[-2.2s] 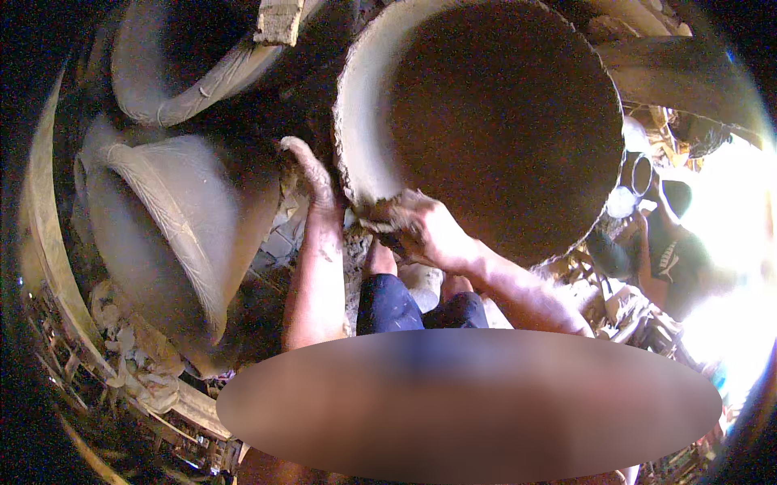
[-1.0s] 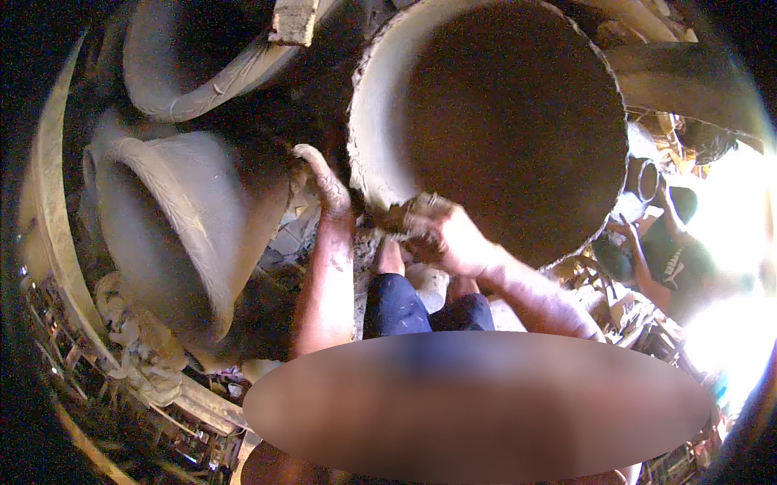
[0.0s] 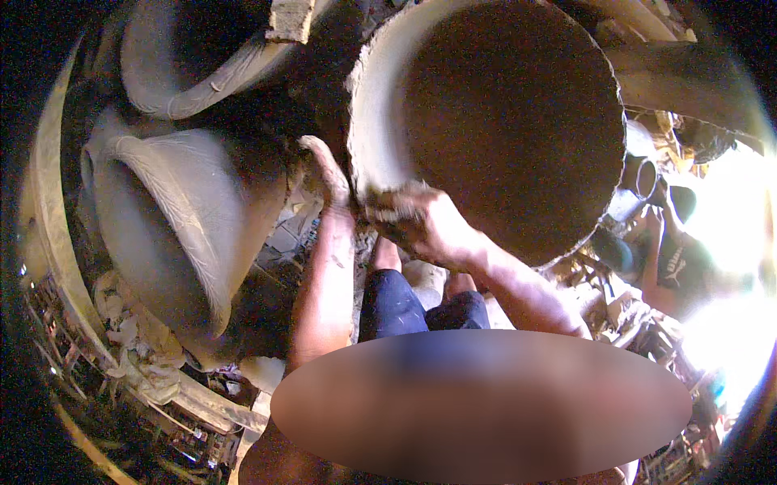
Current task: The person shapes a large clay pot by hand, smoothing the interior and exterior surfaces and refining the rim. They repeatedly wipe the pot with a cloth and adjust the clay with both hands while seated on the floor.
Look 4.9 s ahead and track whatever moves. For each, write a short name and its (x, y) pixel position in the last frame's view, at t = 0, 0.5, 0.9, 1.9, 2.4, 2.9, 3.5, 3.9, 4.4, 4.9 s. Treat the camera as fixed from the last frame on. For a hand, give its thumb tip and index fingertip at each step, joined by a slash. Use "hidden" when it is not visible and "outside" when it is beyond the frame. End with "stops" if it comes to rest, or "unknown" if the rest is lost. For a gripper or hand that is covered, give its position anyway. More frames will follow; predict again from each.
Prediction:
clay-covered flat scraper: (381, 209) (379, 180) (377, 120) (388, 147) (387, 189) (391, 222) (388, 202) (379, 195) (372, 162) (375, 130)
left hand: (309, 149)/(328, 127) (298, 149)/(306, 134) (312, 162)/(327, 150) (308, 154)/(320, 145) (300, 155)/(314, 145) (306, 154)/(318, 139) (299, 156)/(314, 141) (309, 157)/(320, 146) (312, 160)/(324, 148) (308, 159)/(333, 146)
right hand: (402, 223)/(381, 206) (391, 201)/(376, 183) (384, 137)/(371, 121) (397, 165)/(384, 151) (398, 201)/(380, 184) (406, 241)/(393, 223) (401, 214)/(384, 195) (390, 210)/(370, 193) (381, 177)/(364, 160) (380, 148)/(368, 133)

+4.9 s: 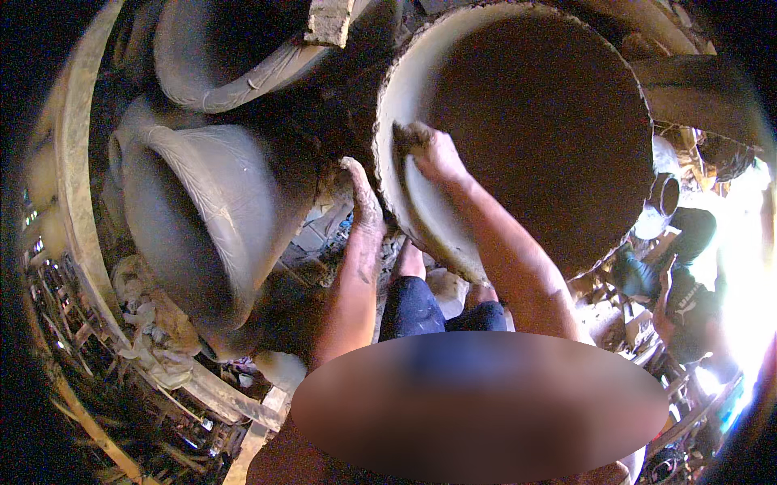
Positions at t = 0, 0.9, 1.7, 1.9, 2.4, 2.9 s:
clay-covered flat scraper: (407, 136) (415, 212) (405, 140) (405, 220) (403, 184) (403, 141)
left hand: (340, 160)/(364, 150) (331, 165)/(357, 143) (338, 168)/(349, 159) (331, 165)/(343, 150) (340, 159)/(346, 152) (336, 172)/(341, 156)
right hand: (412, 154)/(400, 139) (428, 234)/(415, 212) (409, 155)/(402, 141) (422, 233)/(406, 214) (413, 202)/(399, 185) (411, 160)/(395, 140)

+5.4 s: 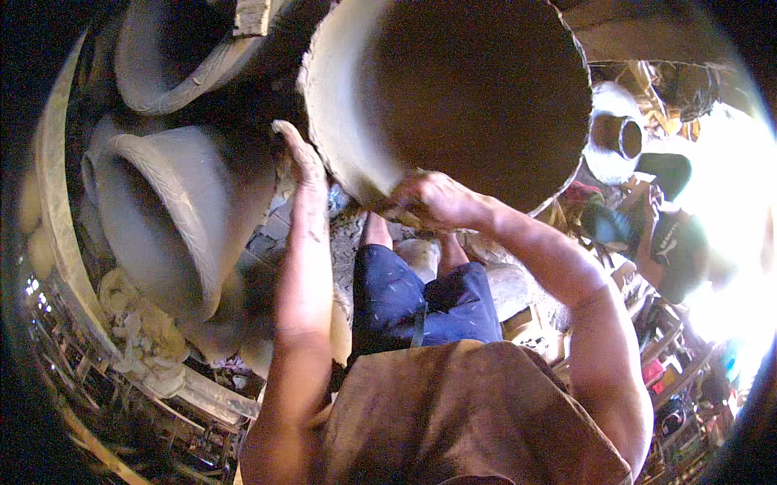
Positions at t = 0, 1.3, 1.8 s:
large clay pot with a rough rim: (444, 97) (455, 100) (410, 76)
clay-covered flat scraper: (395, 204) (583, 214) (540, 234)
left hand: (280, 133)/(283, 116) (315, 95)/(322, 89) (294, 105)/(283, 101)
right hand: (410, 211)/(391, 203) (586, 230)/(595, 198) (534, 249)/(554, 221)

